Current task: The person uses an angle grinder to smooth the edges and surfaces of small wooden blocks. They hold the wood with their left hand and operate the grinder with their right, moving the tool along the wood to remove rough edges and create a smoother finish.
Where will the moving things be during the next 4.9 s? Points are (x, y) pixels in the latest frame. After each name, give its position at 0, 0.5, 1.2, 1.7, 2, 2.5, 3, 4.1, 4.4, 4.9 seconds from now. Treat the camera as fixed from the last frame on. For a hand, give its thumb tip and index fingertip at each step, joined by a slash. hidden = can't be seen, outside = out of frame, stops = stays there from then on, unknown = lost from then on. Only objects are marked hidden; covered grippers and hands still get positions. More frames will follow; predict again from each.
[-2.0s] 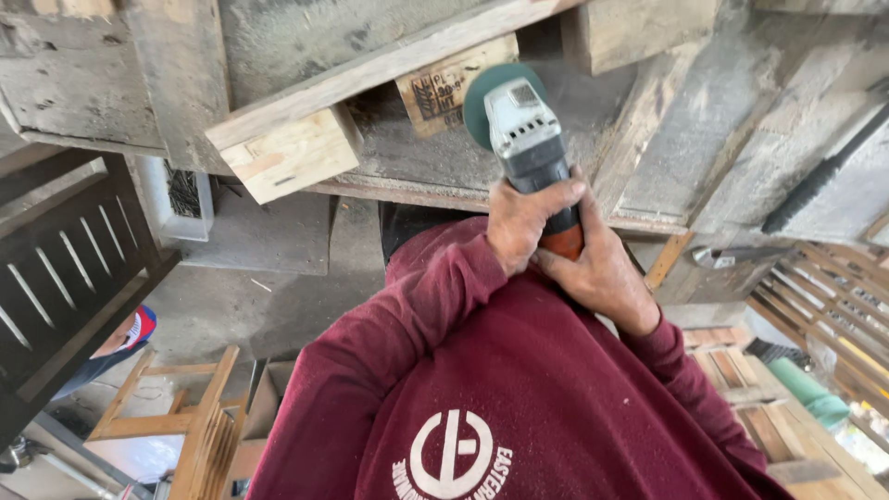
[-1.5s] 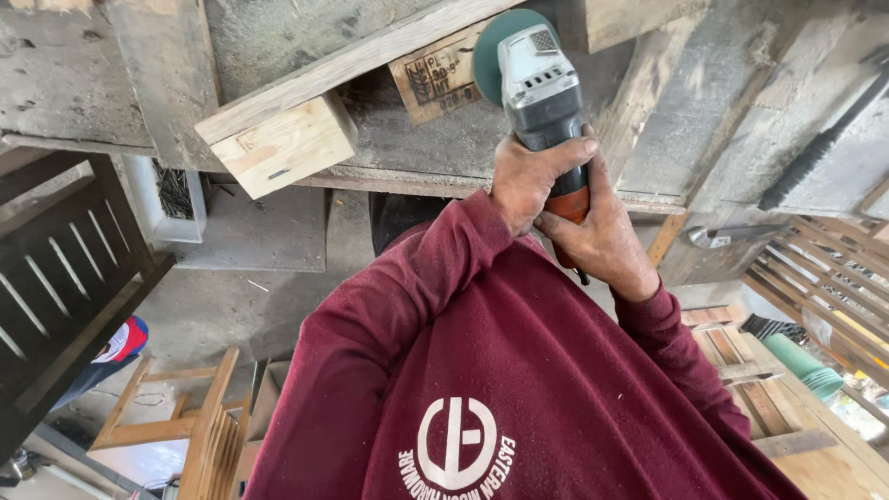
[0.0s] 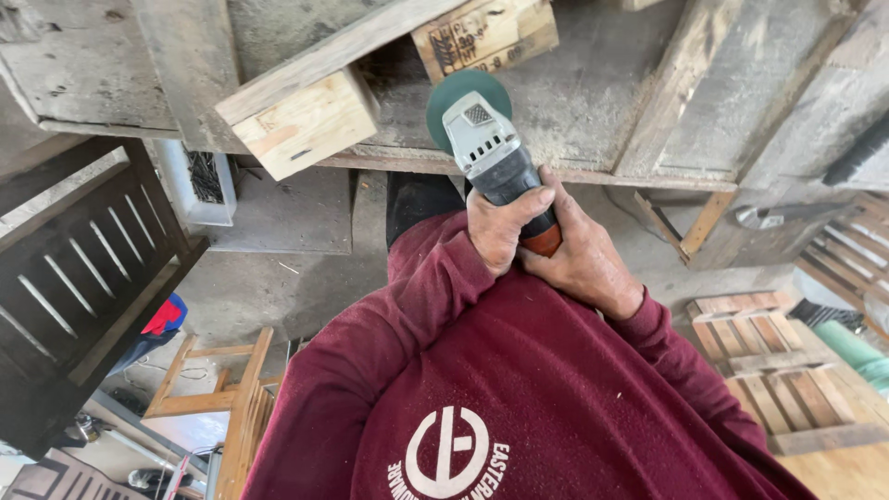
angle grinder with green disc: (493, 160) (532, 142) (559, 121) (529, 131) (505, 144) (514, 140) (533, 137) (515, 148) (537, 138) (556, 120)
left hand: (548, 192)/(539, 171) (581, 178)/(573, 158) (608, 165)/(600, 147) (576, 172)/(566, 148) (557, 180)/(547, 159) (561, 176)/(550, 155) (582, 175)/(572, 154) (565, 184)/(556, 163) (587, 177)/(579, 155) (605, 166)/(598, 148)
right hand: (523, 252)/(554, 163) (547, 238)/(589, 147) (560, 229)/(613, 137) (540, 235)/(580, 142) (526, 242)/(556, 150) (529, 237)/(560, 145) (543, 236)/(580, 145) (535, 243)/(569, 153) (548, 237)/(593, 148) (558, 230)/(613, 136)

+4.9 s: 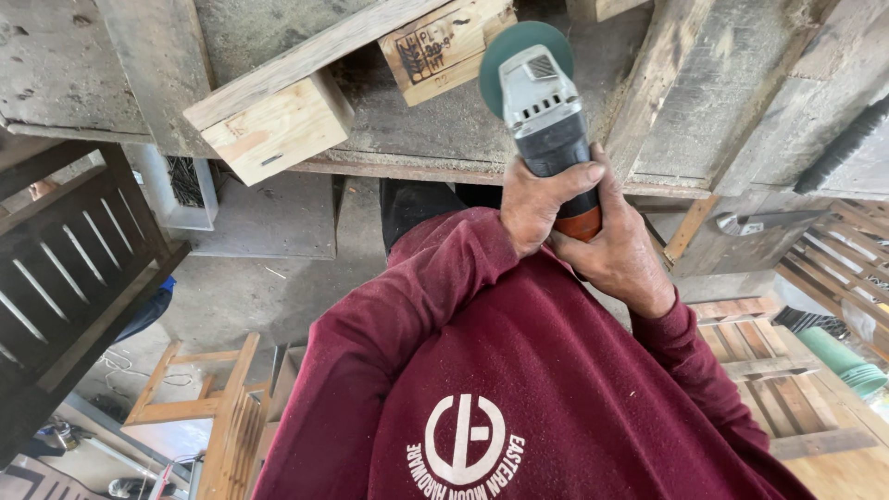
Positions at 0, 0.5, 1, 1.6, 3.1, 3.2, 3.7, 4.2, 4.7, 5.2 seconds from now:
angle grinder with green disc: (546, 125) (493, 155) (499, 138) (512, 132) (499, 127) (497, 111) (502, 124) (499, 119) (473, 114) (462, 124)
left hand: (593, 170)/(587, 153) (543, 185)/(535, 165) (548, 180)/(542, 161) (563, 180)/(560, 163) (547, 163)/(541, 142) (547, 162)/(541, 145) (552, 160)/(547, 138) (548, 151)/(543, 133) (527, 152)/(521, 132) (512, 151)/(504, 130)
right hand: (547, 234)/(601, 142) (516, 251)/(548, 154) (517, 244)/(556, 156) (523, 240)/(570, 153) (506, 226)/(553, 132) (508, 228)/(555, 138) (512, 223)/(561, 130) (506, 222)/(556, 124) (495, 224)/(540, 124) (485, 229)/(527, 125)

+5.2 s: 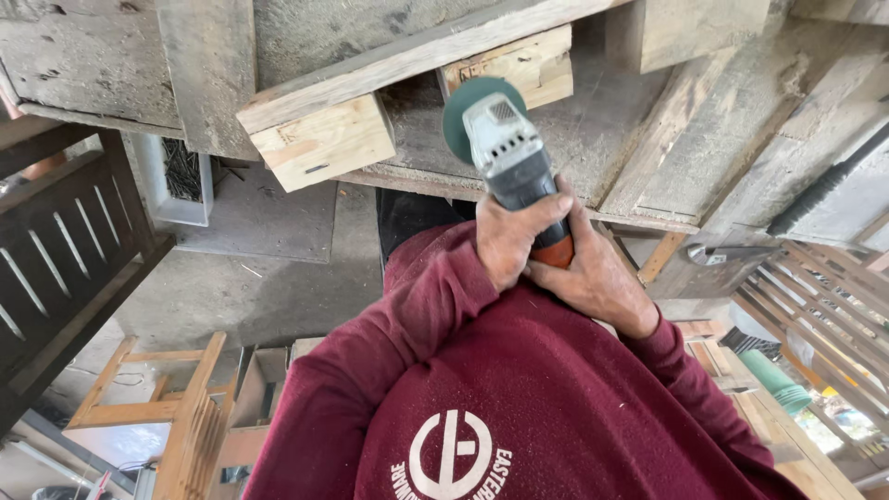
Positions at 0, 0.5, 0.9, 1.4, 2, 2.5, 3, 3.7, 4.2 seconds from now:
angle grinder with green disc: (511, 162) (502, 160) (495, 149) (516, 162) (521, 151) (515, 140) (562, 140) (515, 177) (503, 186)
left hand: (563, 196)/(551, 173) (555, 200)/(547, 180) (550, 192)/(542, 175) (564, 196)/(553, 174) (566, 189)/(558, 170) (566, 183)/(556, 169) (611, 183)/(602, 169) (562, 214)/(556, 198) (546, 223)/(537, 199)
right hand: (522, 263)/(568, 170) (516, 262)/(564, 169) (514, 260)/(559, 166) (518, 261)/(568, 170) (526, 256)/(574, 168) (528, 251)/(575, 157) (557, 242)/(618, 157) (526, 275)/(568, 189) (513, 282)/(556, 195)

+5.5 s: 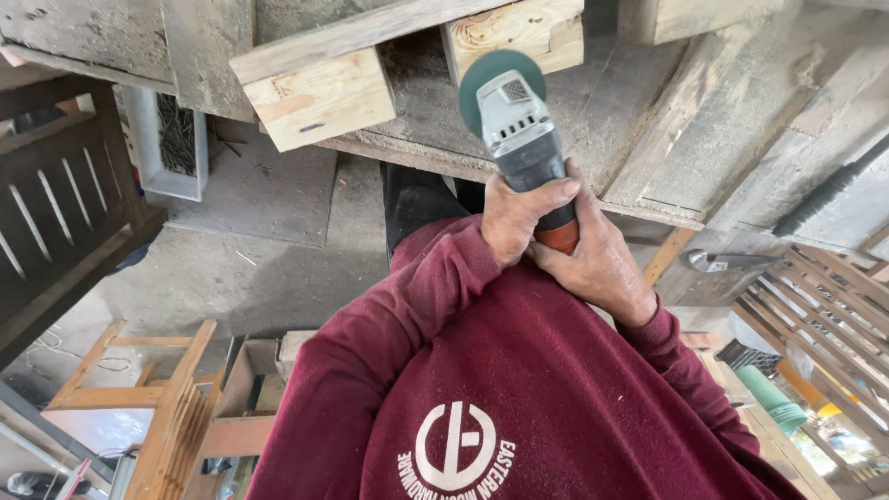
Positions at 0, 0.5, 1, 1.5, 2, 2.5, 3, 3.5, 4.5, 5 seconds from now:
angle grinder with green disc: (522, 142) (545, 147) (590, 134) (574, 115) (510, 88) (627, 55) (691, 43) (700, 28) (725, 42) (630, 55)
left hand: (571, 186)/(565, 168) (591, 189)/(583, 171) (628, 182)/(619, 168) (618, 162)/(608, 149) (565, 128)/(556, 119) (680, 99)/(663, 92) (747, 86)/(726, 77) (764, 76)/(733, 67) (777, 99)/(747, 78) (678, 111)/(657, 95)
right hand: (531, 246)/(582, 160) (547, 248)/(601, 163) (573, 235)/(635, 156) (561, 218)/(621, 139) (540, 205)/(577, 102) (625, 177)/(689, 77) (685, 162)/(756, 63) (680, 156)/(737, 66) (679, 167)/(738, 84) (624, 180)/(667, 89)

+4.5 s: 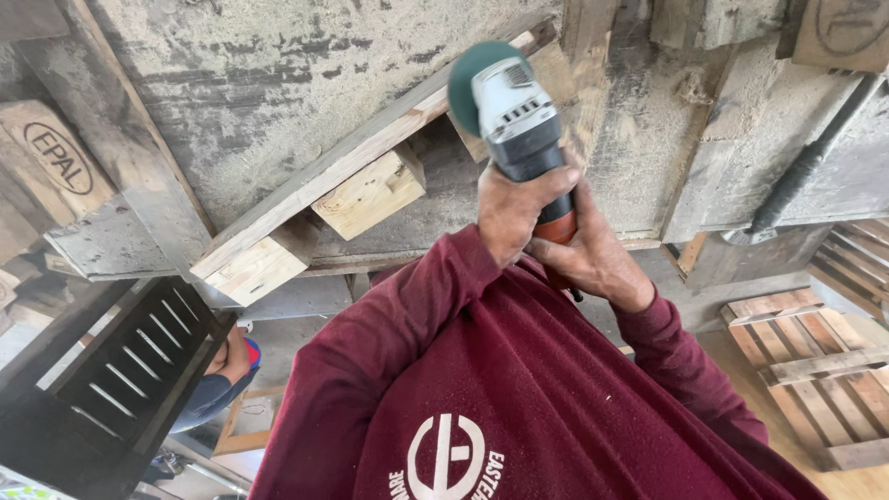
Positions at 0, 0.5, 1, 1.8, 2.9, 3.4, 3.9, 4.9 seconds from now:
angle grinder with green disc: (521, 132) (449, 168) (523, 172) (523, 166) (539, 144) (506, 170) (522, 173) (598, 141)
left hand: (573, 172)/(557, 150) (501, 200)/(491, 184) (568, 207)/(561, 191) (568, 198)/(562, 177) (582, 187)/(577, 169) (556, 205)/(551, 190) (566, 211)/(564, 196) (631, 199)/(623, 167)
right hand: (523, 242)/(562, 149) (481, 266)/(501, 173) (535, 269)/(574, 180) (528, 256)/(570, 166) (546, 249)/(592, 161) (524, 266)/(559, 177) (534, 273)/(567, 189) (577, 247)/(629, 173)

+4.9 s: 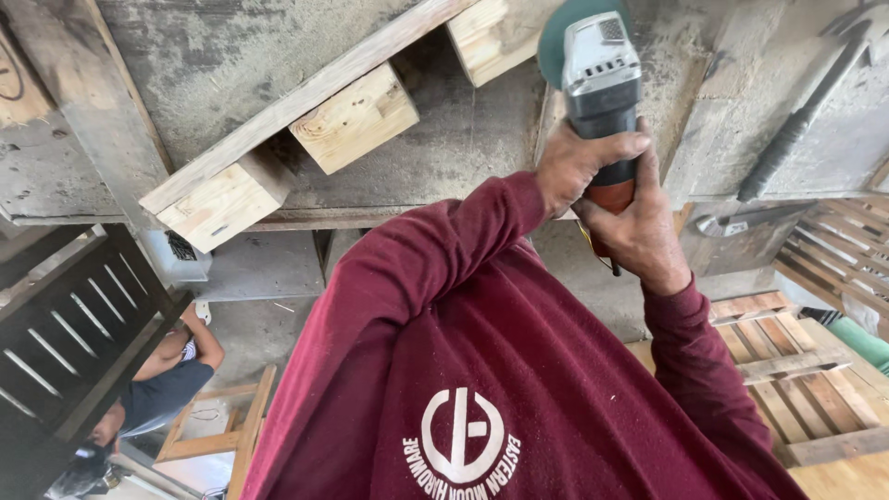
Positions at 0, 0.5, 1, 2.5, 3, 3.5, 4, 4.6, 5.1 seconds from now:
angle grinder with green disc: (601, 89) (548, 119) (602, 90) (612, 76) (553, 94) (519, 72) (585, 45) (598, 38) (594, 10)
left hand: (635, 148)/(625, 121) (597, 160)/(590, 145) (647, 139)/(636, 122) (654, 131)/(646, 120) (610, 133)/(600, 122) (588, 102)/(580, 98) (648, 80)/(635, 72) (666, 57)/(647, 46) (664, 37)/(640, 37)
right hand: (576, 205)/(632, 125) (561, 222)/(603, 131) (597, 199)/(655, 109) (596, 197)/(658, 107) (571, 204)/(612, 107) (558, 188)/(589, 81) (602, 166)/(644, 66) (607, 157)/(650, 52) (609, 138)/(657, 30)

